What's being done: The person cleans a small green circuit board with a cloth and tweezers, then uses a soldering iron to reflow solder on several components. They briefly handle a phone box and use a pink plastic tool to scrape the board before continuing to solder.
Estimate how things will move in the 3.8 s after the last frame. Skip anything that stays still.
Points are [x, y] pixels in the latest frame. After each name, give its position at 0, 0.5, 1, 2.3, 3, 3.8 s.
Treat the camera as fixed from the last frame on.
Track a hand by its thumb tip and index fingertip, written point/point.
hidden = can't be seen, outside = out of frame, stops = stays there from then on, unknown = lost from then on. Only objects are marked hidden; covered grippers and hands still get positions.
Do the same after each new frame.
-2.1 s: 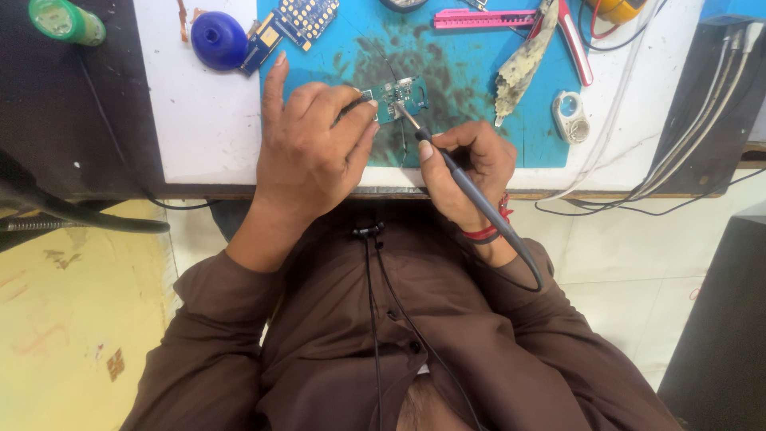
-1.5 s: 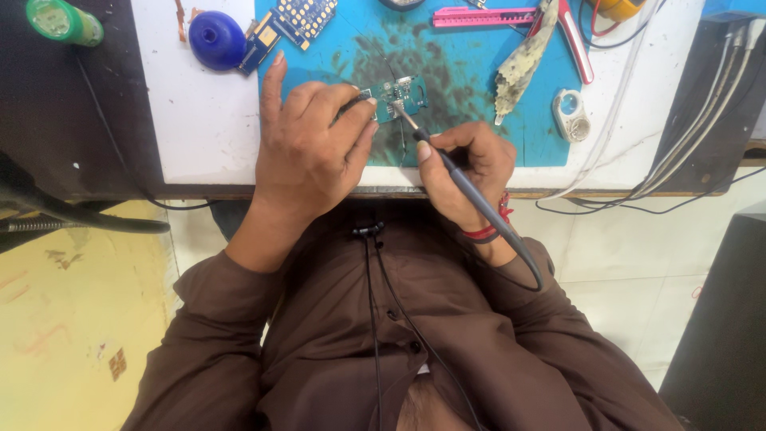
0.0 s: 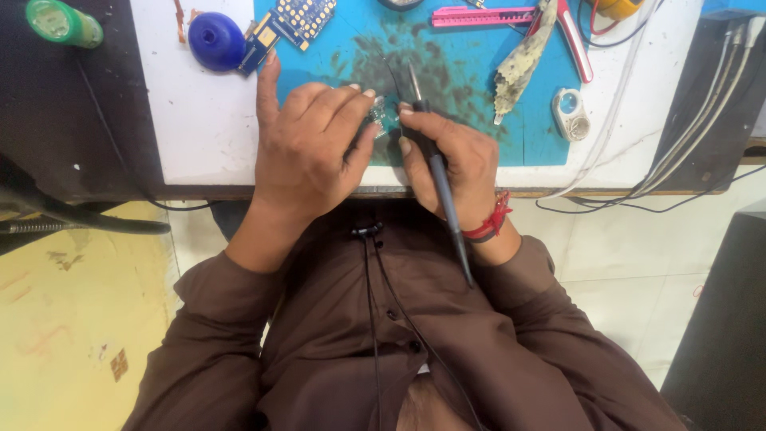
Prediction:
grey soldering iron: [439, 174] [456, 173] [458, 187] stops
small green circuit board: [378, 115] [373, 117] [372, 114] [364, 106] stops
left hand: [369, 129]/[366, 98] [368, 133]/[379, 93] [372, 129]/[371, 89] [365, 133]/[363, 118] stops
right hand: [408, 139]/[408, 111] [427, 137]/[449, 108] [417, 145]/[430, 138] [409, 150]/[415, 141] stops

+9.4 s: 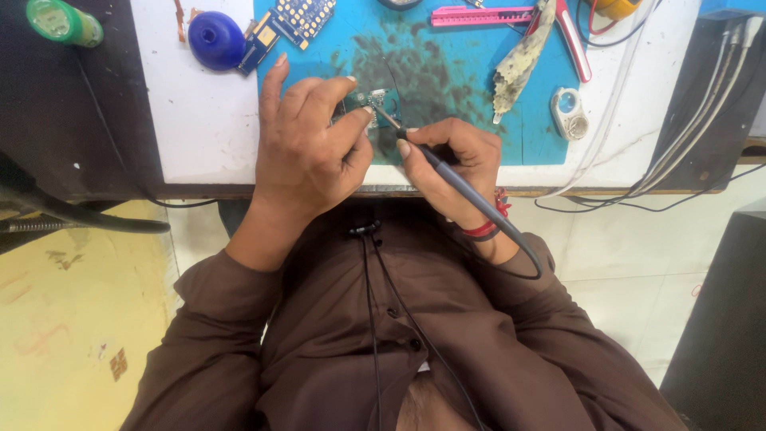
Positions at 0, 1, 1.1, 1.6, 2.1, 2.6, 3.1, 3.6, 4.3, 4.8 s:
left hand: [359, 130]/[362, 119] [359, 131]/[359, 118] [359, 131]/[359, 118] [362, 129]/[365, 112] [368, 143]/[367, 114] [376, 154]/[368, 113] [379, 151]/[366, 113] [379, 152]/[366, 115] [389, 175]/[368, 109] [389, 174]/[370, 108]

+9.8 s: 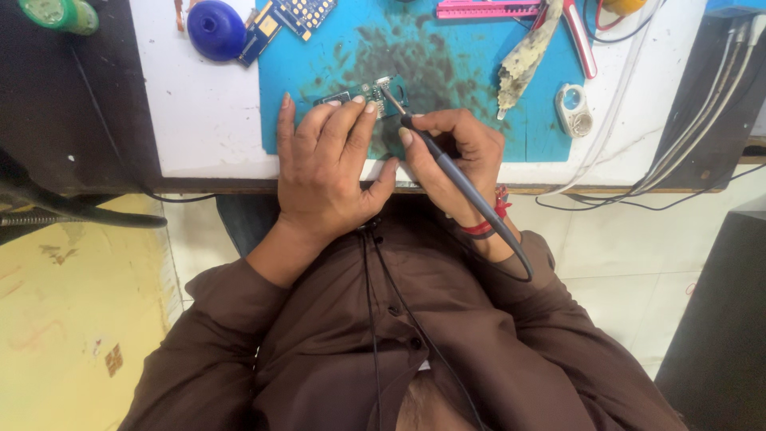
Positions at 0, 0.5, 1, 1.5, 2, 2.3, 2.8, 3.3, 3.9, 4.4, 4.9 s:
grey soldering iron: [452, 171] [454, 170] [454, 172] [453, 173] [448, 164] [420, 133] [445, 153] [498, 163] outside hidden hidden
small green circuit board: [360, 95] [361, 94] [363, 95] [363, 94] [368, 99] [361, 89] [389, 55] [384, 56] [348, 42] [353, 39] [358, 36]
left hand: [392, 158]/[369, 107] [393, 159]/[370, 107] [393, 159]/[371, 107] [394, 158]/[371, 107] [393, 160]/[375, 121] [390, 156]/[373, 119] [405, 156]/[379, 83] [401, 128]/[382, 84] [374, 178]/[366, 118] [199, 154]/[134, 100] [290, 166]/[193, 138]
right hand: [408, 132]/[418, 121] [410, 131]/[420, 122] [409, 133]/[417, 123] [408, 135]/[417, 124] [408, 122]/[417, 88] [391, 106]/[400, 50] [407, 111]/[427, 73] [463, 106]/[470, 92] outside unknown

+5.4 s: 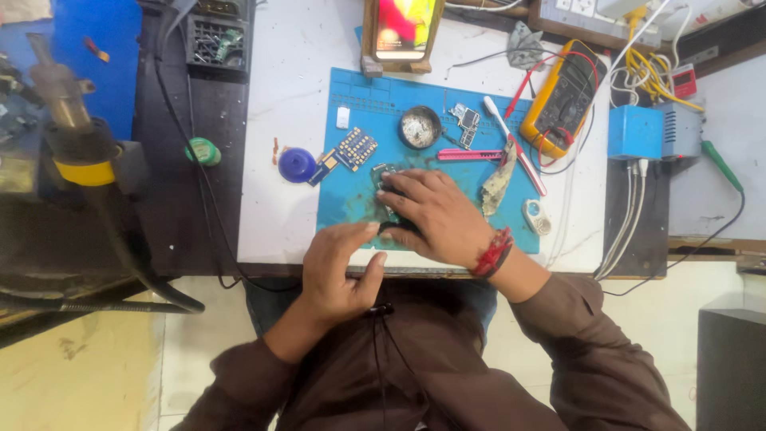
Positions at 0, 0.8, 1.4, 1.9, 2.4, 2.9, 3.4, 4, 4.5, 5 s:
small green circuit board: [385, 186] [364, 149] stops
bunch of Aurora phone display packets: hidden hidden hidden hidden hidden [429, 108] [400, 172] [422, 195] [423, 203] hidden
left hand: [378, 253]/[371, 228] [393, 233]/[388, 216] [398, 236]/[393, 218] [400, 234]/[395, 217] [405, 236]/[401, 219] [407, 231]/[387, 185] [390, 197]/[404, 191] [393, 197]/[399, 187] [377, 201]/[398, 172] [402, 213]/[407, 193]
right hand: [386, 231]/[378, 190] [429, 107]/[426, 104] [625, 97]/[565, 56] unknown

